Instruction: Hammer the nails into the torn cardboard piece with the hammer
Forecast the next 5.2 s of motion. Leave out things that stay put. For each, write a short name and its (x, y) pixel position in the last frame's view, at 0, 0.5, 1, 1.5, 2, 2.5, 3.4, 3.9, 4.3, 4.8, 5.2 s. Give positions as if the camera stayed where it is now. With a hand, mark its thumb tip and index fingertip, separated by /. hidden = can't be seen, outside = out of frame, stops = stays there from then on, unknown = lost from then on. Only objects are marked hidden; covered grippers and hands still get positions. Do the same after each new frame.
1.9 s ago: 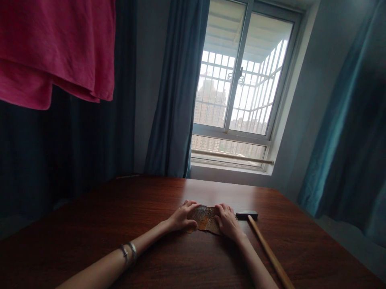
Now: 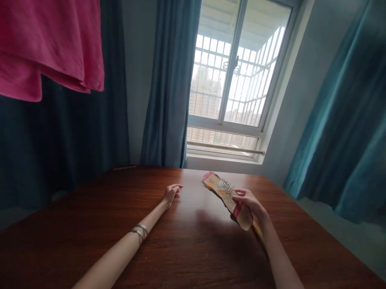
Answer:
torn printed cardboard piece: (227, 199) (276, 221) (279, 224) (279, 224) (279, 224) (279, 224) (271, 215) (214, 208) (172, 215) (163, 218) (163, 218)
wooden-handled hammer: (256, 229) (256, 229) (256, 229) (254, 230) (183, 214) (113, 213) (102, 215) (109, 209) (112, 206) stops
bunch of metal nails: (226, 187) (274, 209) hidden hidden hidden hidden hidden (217, 200) (175, 206) (164, 207) (164, 207)
left hand: (179, 188)/(183, 187) (180, 189)/(184, 188) (182, 190)/(185, 190) (187, 193)/(189, 194) (191, 191)/(189, 195) (136, 189)/(134, 191) (124, 194)/(123, 198) (130, 191)/(130, 194) (133, 190)/(131, 192) (142, 195)/(145, 194) (153, 211)/(156, 210)
right hand: (233, 197)/(232, 191) (280, 218)/(281, 217) (262, 225)/(264, 224) (248, 225)/(248, 227) (180, 223)/(182, 216) (234, 214)/(235, 207) (269, 222)/(279, 222) (222, 218)/(223, 204) (189, 227)/(188, 206) (177, 203)/(176, 203) (172, 208)/(171, 207)

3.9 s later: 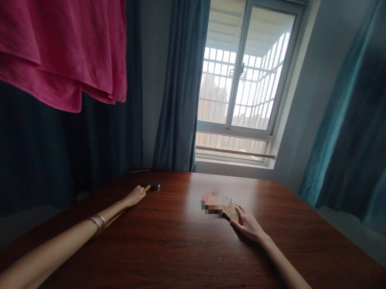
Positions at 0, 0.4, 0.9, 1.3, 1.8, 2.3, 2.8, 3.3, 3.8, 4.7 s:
torn printed cardboard piece: (226, 211) (184, 216) (176, 218) stops
bunch of metal nails: (228, 203) (187, 207) (177, 208) (177, 208) (177, 208) (177, 208) (177, 208) (177, 208) (177, 208) (178, 202)
left hand: (145, 192)/(144, 195) (148, 192)/(146, 193) (156, 196)/(158, 195) (167, 211)/(169, 211) (169, 211)/(170, 212) (169, 211)/(168, 214) (167, 200)/(167, 202) (168, 198)/(168, 199) (173, 211)/(174, 212) (168, 201)/(166, 203)
right hand: (234, 221)/(234, 207) (201, 229)/(199, 207) (189, 204)/(188, 204) (184, 209)/(183, 209) (185, 206)/(184, 207) (185, 197)/(184, 199) (186, 193)/(185, 194) (186, 206)/(184, 205) (184, 208)/(182, 208) (179, 201)/(181, 202)

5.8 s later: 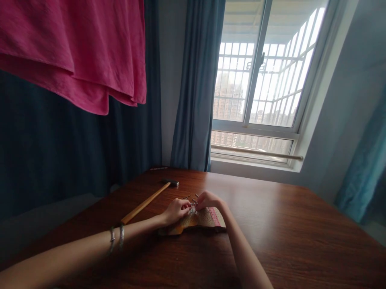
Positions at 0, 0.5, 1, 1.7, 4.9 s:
left hand: (191, 208)/(191, 211) (188, 198)/(187, 200) (187, 200)/(186, 201) (194, 208)/(193, 213) unknown
right hand: (197, 210)/(197, 208) (199, 197)/(198, 199) (200, 200)/(199, 200) (197, 210)/(195, 209) (241, 226)/(240, 211)

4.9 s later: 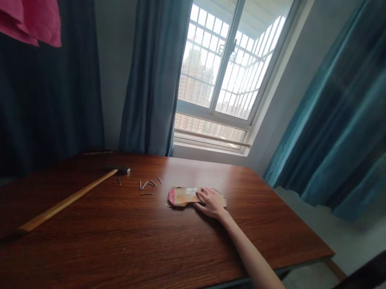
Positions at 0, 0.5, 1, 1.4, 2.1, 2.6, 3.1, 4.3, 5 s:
single metal nail: (119, 181) (119, 181) (119, 181) (120, 182) (121, 182) (153, 178) (182, 188) hidden (184, 190)

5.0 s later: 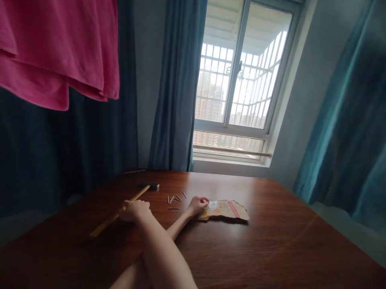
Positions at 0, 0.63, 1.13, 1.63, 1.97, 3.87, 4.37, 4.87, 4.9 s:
wooden-handled hammer: (125, 208) (135, 206) (152, 192) (221, 194) (230, 206) (228, 213) stops
right hand: (113, 216)/(124, 207) (125, 208)/(133, 202) (145, 192)/(150, 188) (219, 183)/(211, 183) (225, 197)/(222, 198) (222, 203)/(219, 207) stops

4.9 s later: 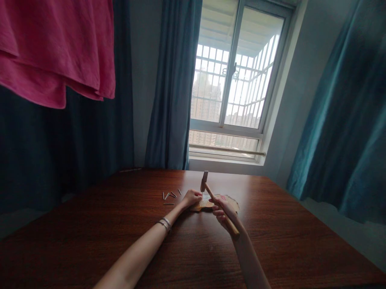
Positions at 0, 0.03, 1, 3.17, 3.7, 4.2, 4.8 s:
wooden-handled hammer: (218, 206) (218, 206) (239, 209) (249, 219) stops
right hand: (213, 197)/(210, 200) (213, 197)/(210, 200) (234, 207)/(233, 207) (211, 200)/(217, 194) (209, 200)/(214, 196) (210, 198)/(214, 195) (208, 195)/(206, 197)

